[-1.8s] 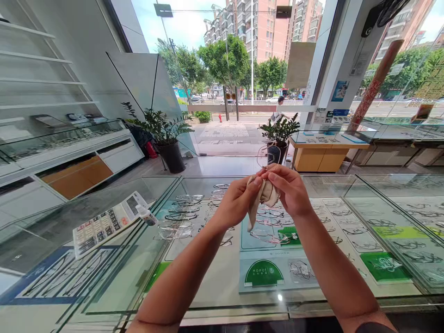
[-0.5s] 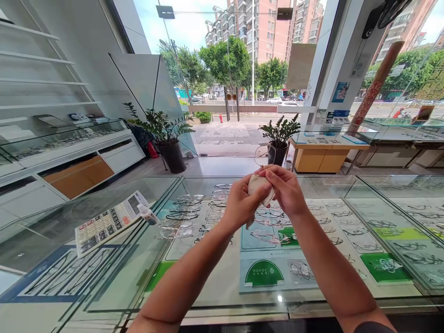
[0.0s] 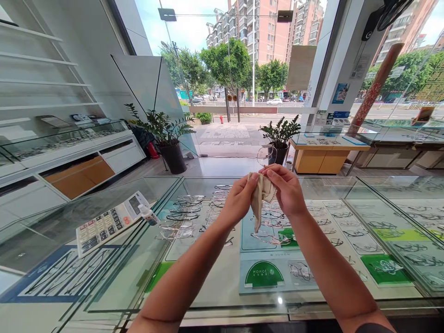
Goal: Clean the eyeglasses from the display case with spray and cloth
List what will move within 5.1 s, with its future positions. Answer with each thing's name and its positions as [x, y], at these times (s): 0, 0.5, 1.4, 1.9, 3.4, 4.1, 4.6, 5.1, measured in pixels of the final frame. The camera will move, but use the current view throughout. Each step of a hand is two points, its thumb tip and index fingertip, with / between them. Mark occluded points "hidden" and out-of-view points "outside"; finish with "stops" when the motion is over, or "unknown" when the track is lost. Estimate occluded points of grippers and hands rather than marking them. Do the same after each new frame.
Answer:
beige cleaning cloth: [260, 195] [246, 185] [247, 183] [248, 185] [248, 187] [249, 187] [251, 192] [246, 191]
thin metal-framed eyeglasses: [265, 168] [262, 178] [256, 180] [256, 179] [258, 183] [255, 181] [256, 183] [253, 184]
left hand: [260, 172]/[264, 186] [241, 162]/[246, 175] [249, 168]/[250, 179] [258, 179]/[254, 175] [253, 177]/[254, 177] [261, 178]/[252, 176] [247, 166]/[247, 181] [252, 169]/[247, 178]
right hand: [268, 171]/[265, 174] [271, 172]/[268, 176] [261, 179]/[259, 185] [263, 179]/[261, 185] [262, 181]/[263, 188] [259, 182]/[259, 188] [258, 184]/[259, 191] [253, 186]/[253, 193]

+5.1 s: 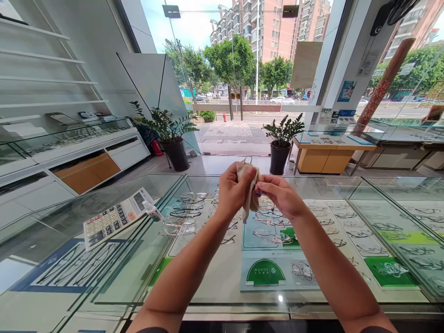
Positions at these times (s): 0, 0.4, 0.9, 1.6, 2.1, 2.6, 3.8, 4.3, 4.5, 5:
beige cleaning cloth: [249, 189] [249, 184] [247, 186] [289, 268] [284, 264] stops
thin metal-framed eyeglasses: [256, 182] [263, 178] [274, 172] [284, 168] [274, 188] [261, 163] [259, 157] stops
left hand: [256, 167]/[250, 176] [240, 156]/[247, 166] [250, 163]/[253, 172] [309, 264]/[302, 247] [272, 191]/[260, 157] [255, 174]/[238, 154] [248, 168]/[234, 150] [250, 168]/[231, 154] stops
right hand: [256, 184]/[256, 191] [269, 171]/[268, 180] [280, 166]/[278, 173] [291, 166]/[291, 175] [284, 182]/[284, 191] [282, 173]/[281, 161] [275, 169]/[285, 153] stops

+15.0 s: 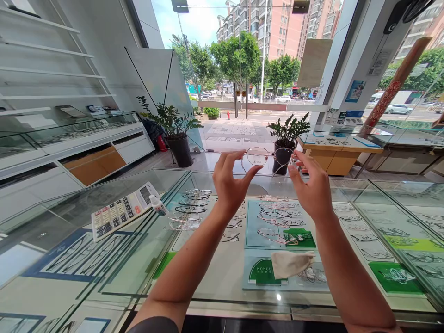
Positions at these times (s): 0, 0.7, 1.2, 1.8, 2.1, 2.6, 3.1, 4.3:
thin metal-framed eyeglasses: [271, 156] [266, 152] [269, 155] [269, 155] [269, 155] [270, 157] [272, 164] [269, 200]
left hand: [262, 165]/[247, 153] [255, 163]/[239, 146] [259, 165]/[240, 151] [259, 165]/[241, 149] [260, 166]/[242, 149] [261, 168]/[245, 150] [268, 173]/[257, 152] [263, 204]/[257, 175]
right hand: [291, 166]/[291, 150] [285, 170]/[291, 144] [299, 163]/[294, 149] [301, 162]/[294, 154] [301, 161]/[294, 155] [302, 161]/[295, 157] [291, 168]/[288, 164] [273, 199]/[269, 199]

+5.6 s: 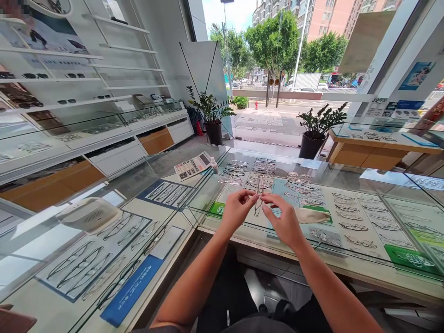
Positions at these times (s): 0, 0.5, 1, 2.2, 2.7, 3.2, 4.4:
thin metal-framed eyeglasses: [259, 197] [233, 179] [233, 185] stops
thin metal-framed eyeglasses: [228, 180] hidden hidden hidden hidden [231, 177] [292, 171]
left hand: [259, 194]/[256, 198] [230, 179]/[230, 181] [227, 186]/[228, 187] [227, 182]/[229, 183] [227, 182]/[229, 183] [226, 179]/[227, 180] [292, 170]/[288, 173]
right hand: [265, 206]/[260, 201] [274, 210]/[288, 223] [275, 212]/[289, 224] stops

